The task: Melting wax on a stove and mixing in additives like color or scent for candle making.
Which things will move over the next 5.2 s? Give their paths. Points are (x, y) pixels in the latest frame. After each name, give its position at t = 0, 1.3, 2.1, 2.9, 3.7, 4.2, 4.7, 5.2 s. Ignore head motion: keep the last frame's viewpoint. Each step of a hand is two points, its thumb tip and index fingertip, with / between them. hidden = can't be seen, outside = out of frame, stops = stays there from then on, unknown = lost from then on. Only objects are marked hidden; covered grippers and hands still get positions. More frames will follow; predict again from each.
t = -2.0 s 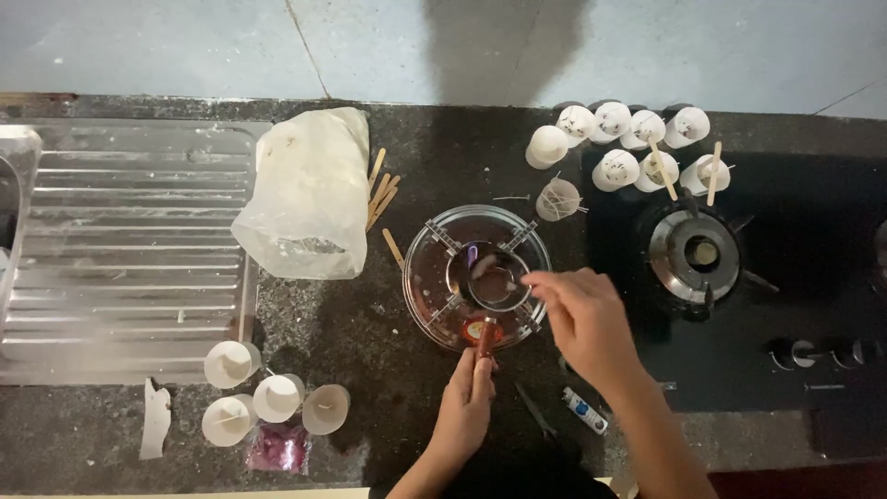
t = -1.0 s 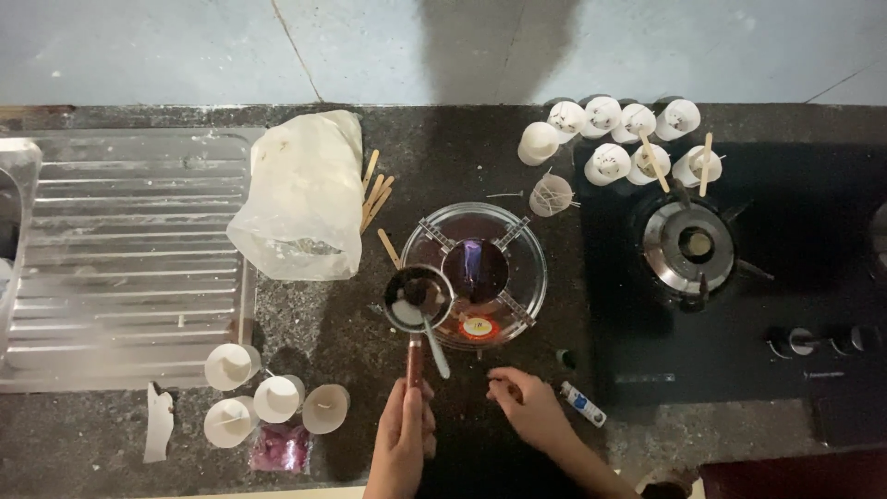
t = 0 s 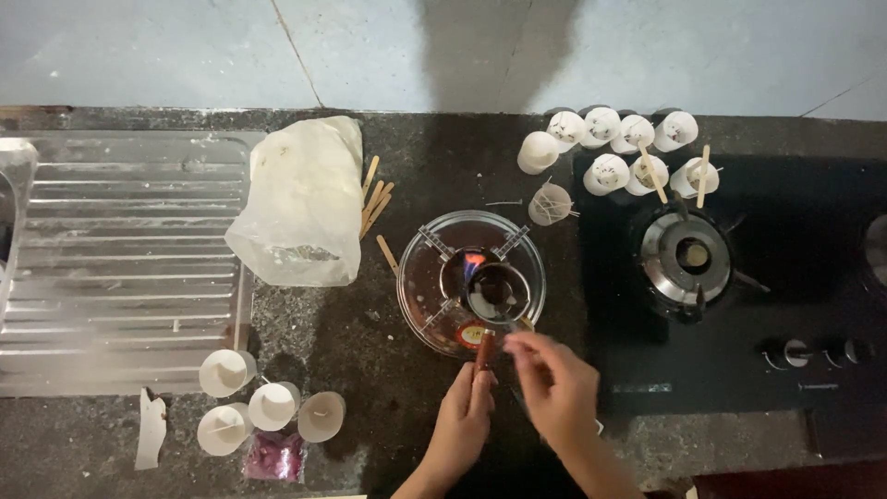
small steel pot with wooden handle: (496, 298) (491, 288) (490, 284) (485, 285) (484, 284) (475, 284) (495, 285) (484, 283)
small metal spoon: (516, 317) (511, 284) (517, 296) (504, 299) (504, 291) (498, 290) (505, 298) (508, 294)
right hand: (516, 352)/(511, 336) (535, 306)/(527, 286) (548, 307)/(537, 295) (534, 315)/(518, 298) (538, 311)/(527, 294) (537, 320)/(521, 302) (537, 318)/(524, 302) (541, 308)/(528, 299)

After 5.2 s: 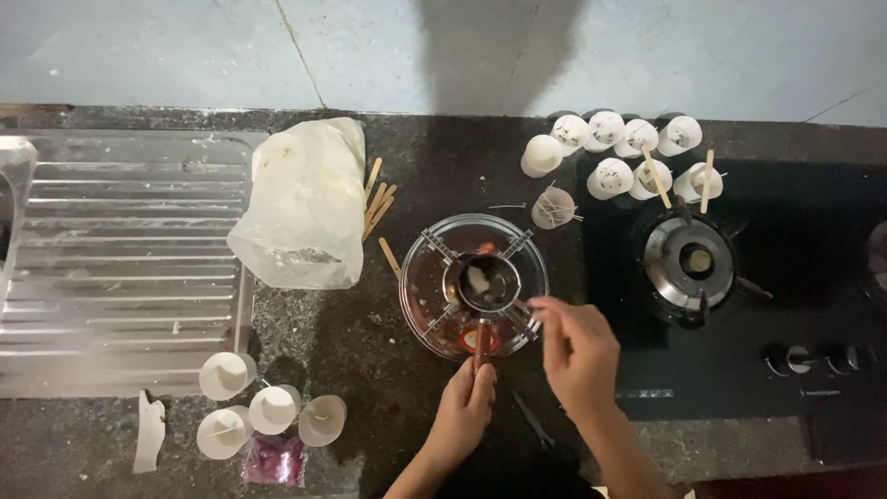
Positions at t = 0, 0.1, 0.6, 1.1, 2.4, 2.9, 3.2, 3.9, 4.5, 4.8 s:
right hand: (546, 314)/(532, 304) (539, 316)/(529, 297) (547, 309)/(533, 297) (536, 324)/(520, 305) (524, 322)/(510, 300) (530, 314)/(513, 292) (529, 321)/(511, 297) (555, 304)/(536, 288) (539, 308)/(516, 285) (534, 316)/(514, 293)

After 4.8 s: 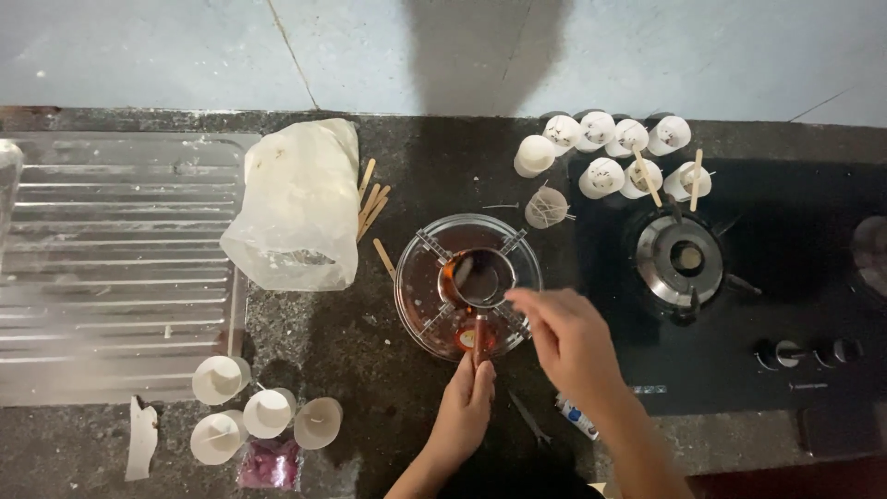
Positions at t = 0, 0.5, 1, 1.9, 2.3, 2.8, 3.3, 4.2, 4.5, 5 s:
right hand: (529, 313)/(508, 292) (534, 305)/(517, 283) (534, 309)/(519, 296) (548, 309)/(532, 295) (524, 319)/(511, 307) (524, 321)/(507, 304) (525, 319)/(509, 302) (538, 301)/(522, 293) (540, 309)/(524, 298) (536, 303)/(521, 284)

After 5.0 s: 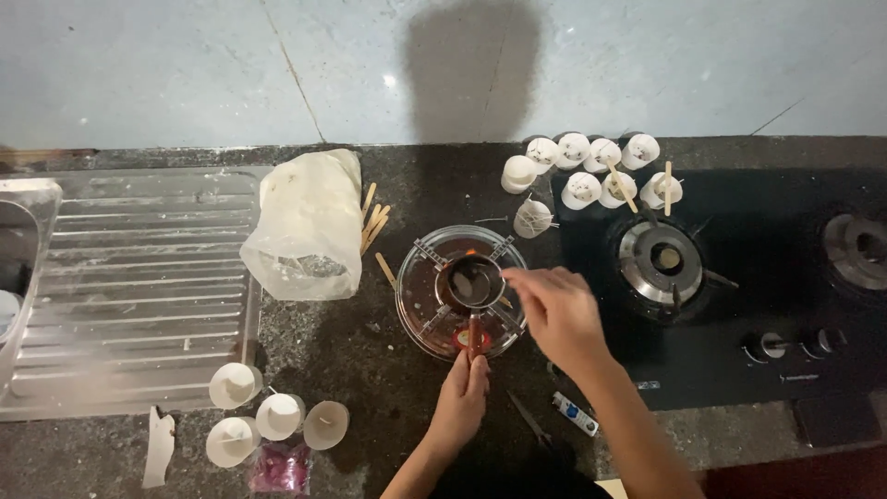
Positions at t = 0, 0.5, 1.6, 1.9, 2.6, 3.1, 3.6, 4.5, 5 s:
small metal spoon: (496, 279) (496, 278) (489, 283) (488, 285) (491, 274) (498, 282) (497, 282) (483, 292) (488, 286)
right hand: (520, 288)/(506, 273) (522, 288)/(509, 274) (516, 292)/(497, 280) (510, 290)/(495, 282) (520, 288)/(497, 268) (519, 289)/(506, 277) (520, 290)/(508, 278) (508, 305)/(488, 289) (512, 303)/(494, 282)

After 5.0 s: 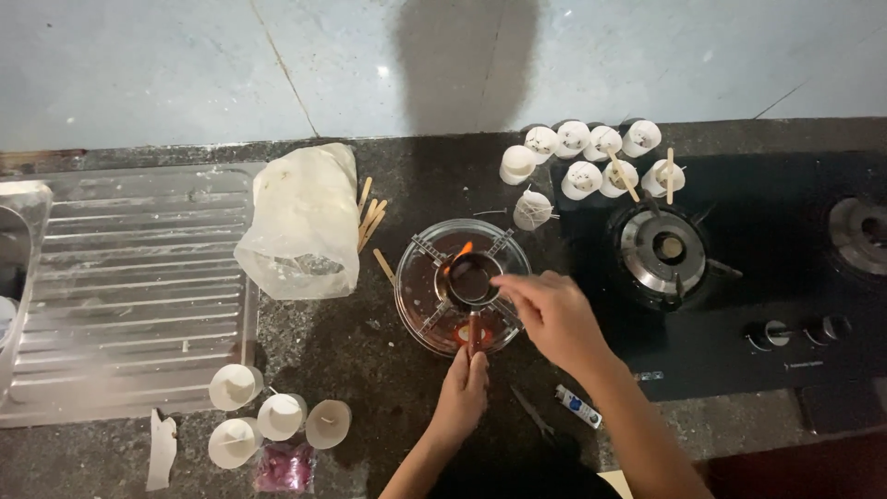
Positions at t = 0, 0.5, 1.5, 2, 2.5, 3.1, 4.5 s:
right hand: (512, 299)/(494, 278) (513, 296)/(495, 277) (514, 298)/(491, 280) (513, 303)/(495, 284) (520, 303)/(499, 287) (525, 288)/(511, 276) (522, 295)/(511, 285)

